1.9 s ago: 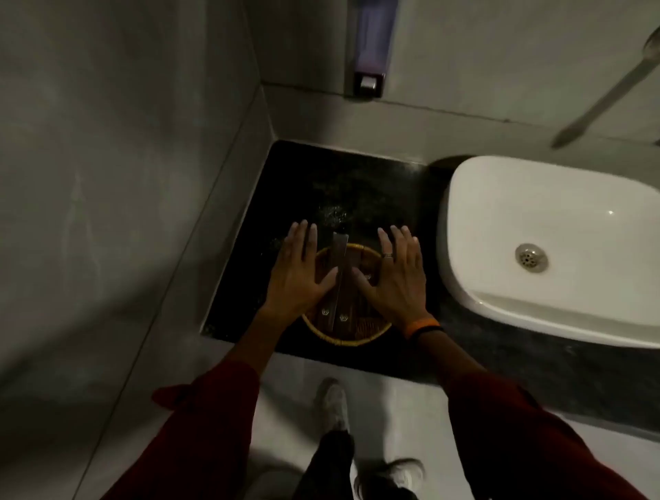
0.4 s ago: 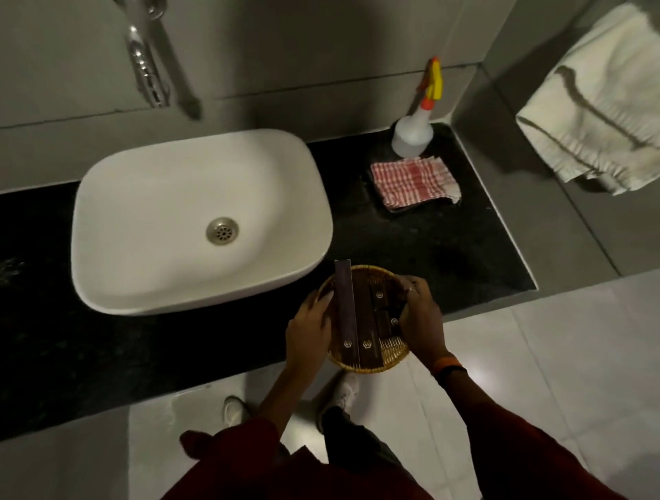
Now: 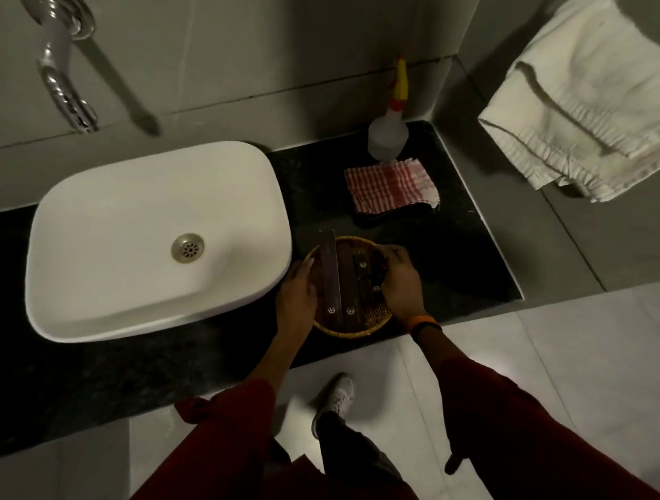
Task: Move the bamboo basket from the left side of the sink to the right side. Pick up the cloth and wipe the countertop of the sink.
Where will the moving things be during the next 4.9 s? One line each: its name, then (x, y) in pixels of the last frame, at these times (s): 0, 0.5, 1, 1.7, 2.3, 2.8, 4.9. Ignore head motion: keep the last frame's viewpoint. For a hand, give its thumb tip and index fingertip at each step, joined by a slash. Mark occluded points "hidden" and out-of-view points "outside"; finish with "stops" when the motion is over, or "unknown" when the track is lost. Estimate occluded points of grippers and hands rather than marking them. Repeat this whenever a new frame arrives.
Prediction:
red and white checked cloth: (392, 187) (392, 187) (377, 187) (158, 256) outside (29, 373) outside
left hand: (307, 285)/(310, 258) (355, 196)/(355, 191) (363, 185)/(360, 179) (135, 254)/(130, 227) outside outside outside
right hand: (384, 276)/(378, 251) (408, 186)/(417, 167) (389, 183)/(396, 178) (173, 255)/(184, 233) outside outside/(57, 344) outside/(36, 330)

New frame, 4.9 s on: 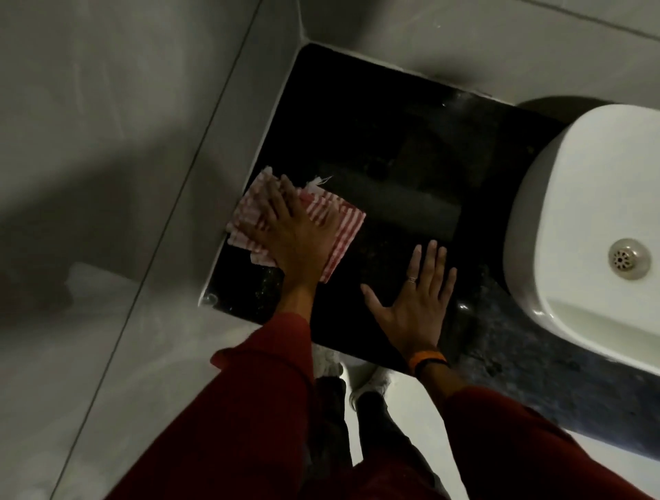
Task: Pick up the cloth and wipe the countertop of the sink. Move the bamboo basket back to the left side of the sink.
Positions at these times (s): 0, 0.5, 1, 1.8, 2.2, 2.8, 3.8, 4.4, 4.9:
red and white checked cloth: (297, 227) (298, 255) (298, 287) (367, 306) (385, 311) (400, 194) (401, 173) stops
right hand: (367, 283)/(423, 249) (363, 285)/(419, 249) (271, 283)/(307, 258) (360, 333)/(351, 316) (345, 295)/(395, 281) (357, 208)/(377, 163) (488, 382)/(546, 356) outside outside

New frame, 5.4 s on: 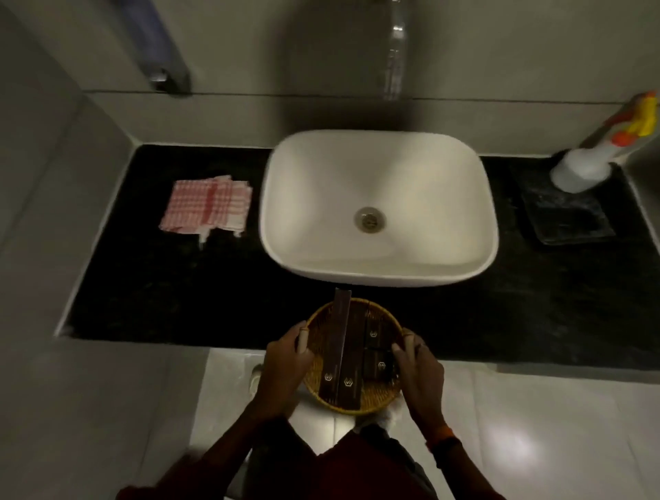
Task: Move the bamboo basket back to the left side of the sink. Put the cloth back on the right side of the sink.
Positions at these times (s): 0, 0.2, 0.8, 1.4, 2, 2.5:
round bamboo basket with brown boxes: (354, 356) (265, 330) (198, 283) stops
red and white checked cloth: (207, 206) (207, 206) (207, 206) (197, 204) (266, 145) (527, 194)
left hand: (308, 349)/(309, 326) (208, 330)/(211, 310) (150, 272)/(147, 259) (187, 196)/(188, 201) (244, 127)/(254, 126) (506, 182)/(514, 171)
right hand: (397, 347)/(396, 339) (299, 316)/(301, 312) (214, 261)/(225, 258) (198, 201)/(214, 196) (284, 150)/(277, 145) (556, 197)/(545, 186)

